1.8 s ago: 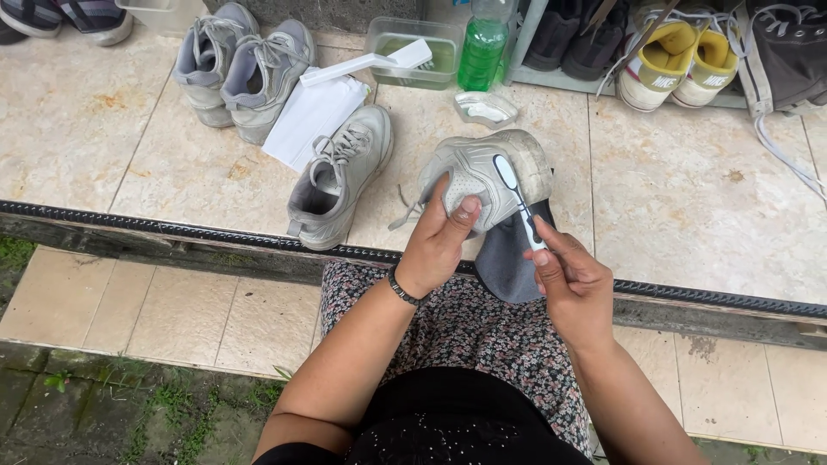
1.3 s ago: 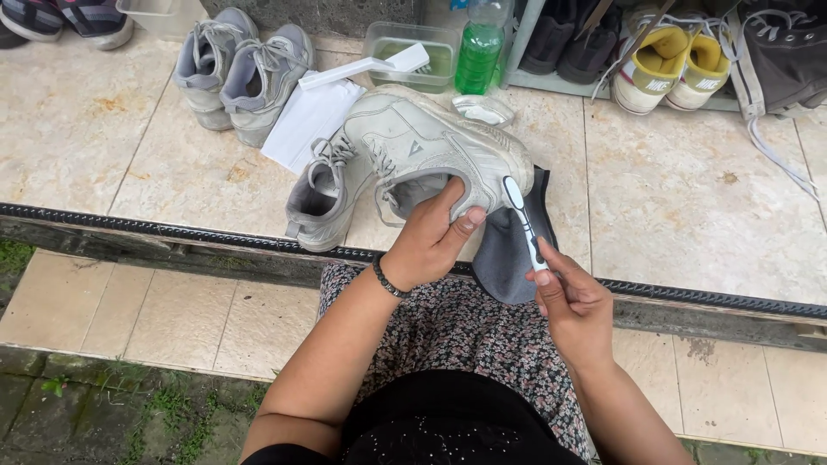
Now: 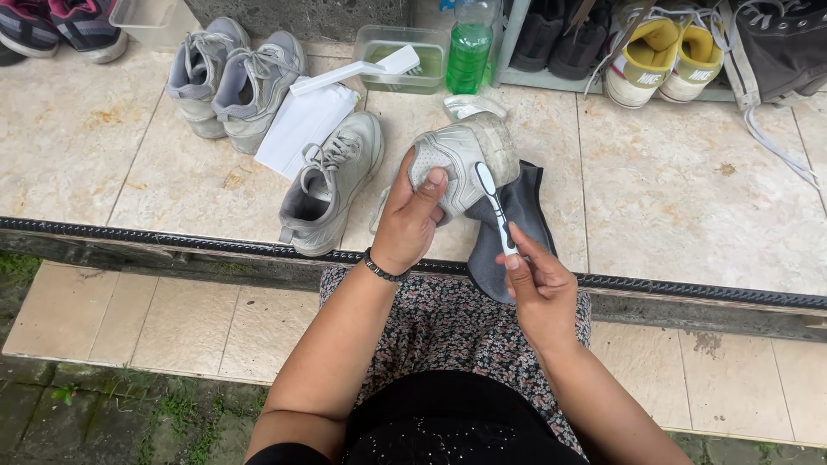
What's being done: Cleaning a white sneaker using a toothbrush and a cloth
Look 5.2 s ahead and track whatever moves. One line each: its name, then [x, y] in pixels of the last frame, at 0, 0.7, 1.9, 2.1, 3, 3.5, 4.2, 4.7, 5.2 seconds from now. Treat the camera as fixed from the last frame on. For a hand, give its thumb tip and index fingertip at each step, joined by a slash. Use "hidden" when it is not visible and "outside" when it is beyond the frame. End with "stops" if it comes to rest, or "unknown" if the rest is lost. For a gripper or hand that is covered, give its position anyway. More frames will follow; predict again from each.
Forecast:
white sneaker: [465, 161] [442, 145] [430, 135] [424, 136] [420, 138] [416, 138] [432, 141] stops
white and dark blue toothbrush: [498, 212] [472, 198] [457, 207] [463, 196] [443, 213] [447, 222] [477, 195] [472, 197] [469, 201]
left hand: [440, 168]/[446, 145] [397, 136]/[403, 118] [390, 122]/[413, 105] [386, 125]/[413, 107] [373, 125]/[388, 107] [364, 126]/[384, 108] [392, 134]/[411, 107] [391, 141]/[409, 112] [393, 145]/[412, 116]
right hand: [510, 257]/[514, 227] [484, 241]/[487, 212] [470, 239]/[471, 214] [473, 231]/[476, 207] [455, 250]/[456, 225] [459, 257]/[460, 232] [482, 236]/[487, 209] [476, 239]/[482, 211] [473, 241]/[478, 213]

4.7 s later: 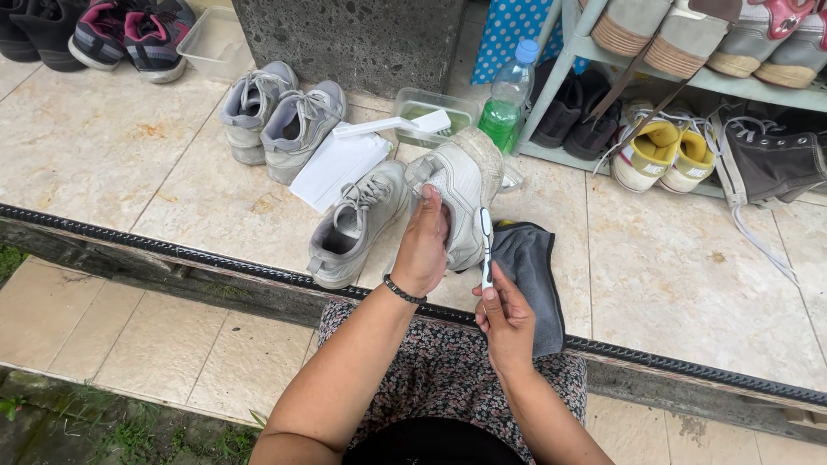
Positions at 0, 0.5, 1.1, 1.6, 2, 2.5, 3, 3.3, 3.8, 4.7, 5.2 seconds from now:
white sneaker: [460, 194] [458, 196] [458, 195] [457, 195] [436, 194] [444, 194] [439, 193] [428, 191] [431, 191] [431, 187] [433, 194]
white and dark blue toothbrush: [487, 251] [484, 254] [480, 256] [491, 219] [472, 260] [466, 225] [463, 227] [470, 271] [460, 241] [454, 251] [467, 255]
left hand: [428, 190]/[444, 167] [429, 194]/[446, 171] [429, 198]/[448, 177] [430, 202]/[443, 185] [412, 195]/[425, 180] [426, 204]/[439, 191] [414, 201]/[424, 186] [400, 192]/[410, 181] [428, 208]/[419, 216] [441, 201]/[425, 225] [447, 209]/[433, 241]
right hand: [487, 291]/[495, 265] [484, 292]/[491, 267] [479, 296]/[486, 270] [489, 270]/[496, 244] [478, 296]/[483, 272] [472, 262]/[477, 238] [469, 266]/[474, 242] [474, 305]/[479, 283] [466, 275]/[469, 252] [453, 294]/[459, 260] [466, 289]/[472, 259]

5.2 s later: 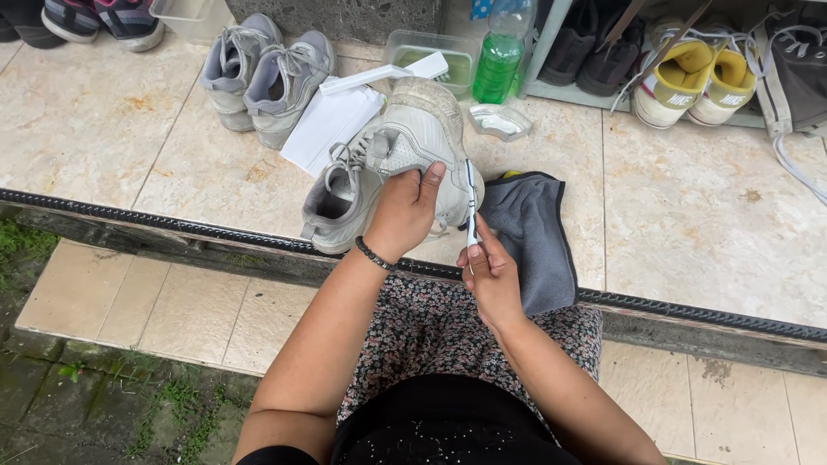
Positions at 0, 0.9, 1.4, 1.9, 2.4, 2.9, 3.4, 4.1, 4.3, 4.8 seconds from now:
white and dark blue toothbrush: [472, 209] [481, 217] [470, 213] [463, 203] [462, 203] [465, 208] [479, 208] [454, 209] [468, 210] [460, 209]
left hand: [440, 162]/[430, 198] [443, 163]/[436, 193] [437, 163]/[436, 191] [433, 166]/[433, 187] [434, 164]/[431, 195] [434, 160]/[430, 191] [441, 160]/[435, 194] [433, 153]/[430, 150] [429, 153]/[423, 140] [437, 153]/[429, 140]

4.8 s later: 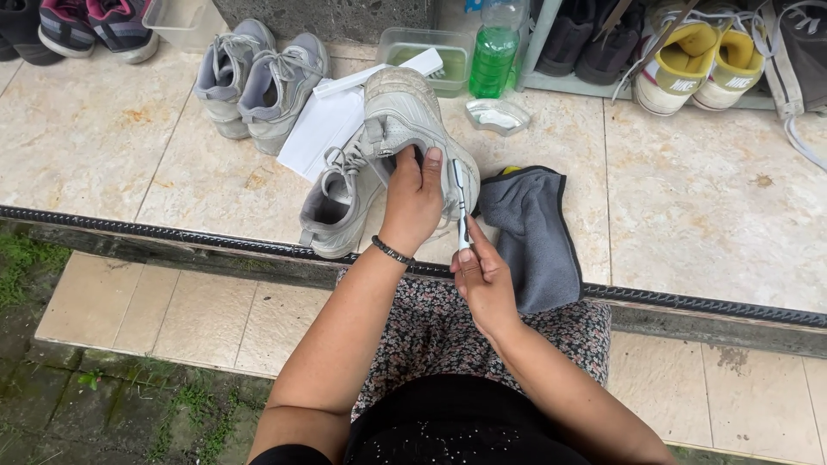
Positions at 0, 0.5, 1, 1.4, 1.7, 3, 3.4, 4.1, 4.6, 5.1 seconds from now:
white sneaker: [416, 137] [415, 140] [419, 138] [421, 142] [417, 145] [416, 147] [424, 150] [429, 150] [436, 154] [433, 163]
white and dark blue toothbrush: [461, 208] [446, 214] [458, 215] [455, 216] [462, 212] [472, 214] [481, 217] [471, 191] [478, 189] [479, 206]
left hand: [434, 153]/[426, 139] [429, 154]/[420, 138] [434, 156]/[425, 139] [437, 158]/[427, 140] [433, 158]/[424, 145] [433, 165]/[429, 159] [439, 163]/[438, 162] [444, 177]/[447, 187] [450, 182]/[451, 207] [445, 186]/[447, 215]
right hand: [464, 251]/[468, 218] [453, 258]/[456, 223] [460, 257]/[464, 226] [461, 255]/[466, 223] [464, 257]/[469, 223] [474, 251]/[478, 222] [478, 251]/[483, 221] [476, 235]/[480, 201] [481, 234]/[486, 198] [481, 250]/[487, 216]

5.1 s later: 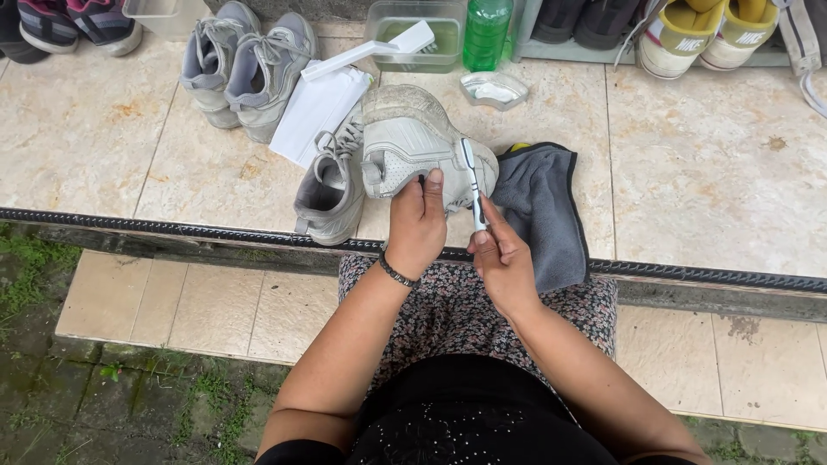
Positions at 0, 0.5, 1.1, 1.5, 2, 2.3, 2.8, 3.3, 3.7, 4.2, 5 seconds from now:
white sneaker: [421, 146] [417, 154] [408, 157] [410, 161] [403, 166] [409, 165] [407, 169] [402, 172] [412, 172] [419, 180] [416, 188]
white and dark blue toothbrush: [474, 187] [463, 201] [481, 203] [468, 207] [483, 210] [447, 225] [456, 214] [479, 200] [446, 218] [449, 207] [504, 198]
left hand: [436, 169]/[440, 199] [428, 161]/[439, 200] [416, 174]/[429, 197] [417, 178]/[427, 194] [406, 184]/[416, 191] [412, 184]/[421, 195] [417, 190]/[431, 207] [417, 187]/[437, 215] [431, 201]/[447, 215] [440, 211]/[440, 196] [446, 220]/[426, 195]
right hand: [479, 232]/[483, 197] [468, 246]/[472, 211] [483, 242]/[486, 211] [474, 249]/[478, 215] [487, 248]/[491, 218] [459, 267]/[457, 232] [467, 255]/[466, 220] [486, 242]/[487, 210] [463, 263]/[458, 225] [465, 253]/[460, 214] [509, 231]/[512, 201]

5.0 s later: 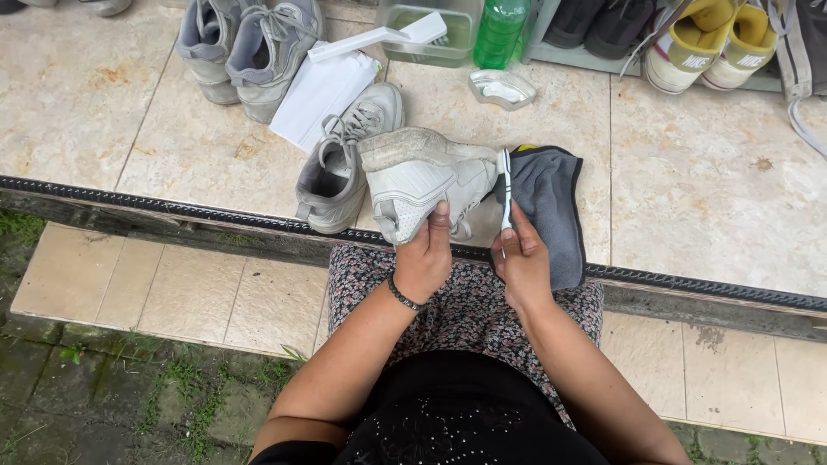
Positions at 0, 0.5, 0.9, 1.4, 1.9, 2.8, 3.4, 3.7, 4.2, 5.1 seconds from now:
white sneaker: [421, 178] [413, 175] [414, 171] [412, 169] [410, 162] [482, 135] [493, 165] [483, 166] [480, 168] [463, 184]
white and dark blue toothbrush: [507, 196] [503, 206] [494, 204] [490, 206] [492, 205] [585, 86] [505, 68] [502, 72] [507, 54] [523, 50]
left hand: [448, 214]/[431, 186] [439, 204]/[437, 190] [436, 188]/[449, 210] [431, 175]/[445, 203] [427, 168]/[442, 198] [476, 165]/[466, 169] [474, 173]/[494, 153] [466, 167]/[480, 158] [466, 168]/[475, 160] [474, 156]/[475, 161]
right hand: [509, 230]/[514, 200] [506, 235]/[512, 207] [493, 239]/[500, 211] [491, 243]/[497, 213] [490, 240]/[498, 211] [553, 152]/[558, 122] [506, 124]/[516, 84] [504, 125]/[512, 89] [504, 140]/[512, 92] [521, 139]/[508, 96]

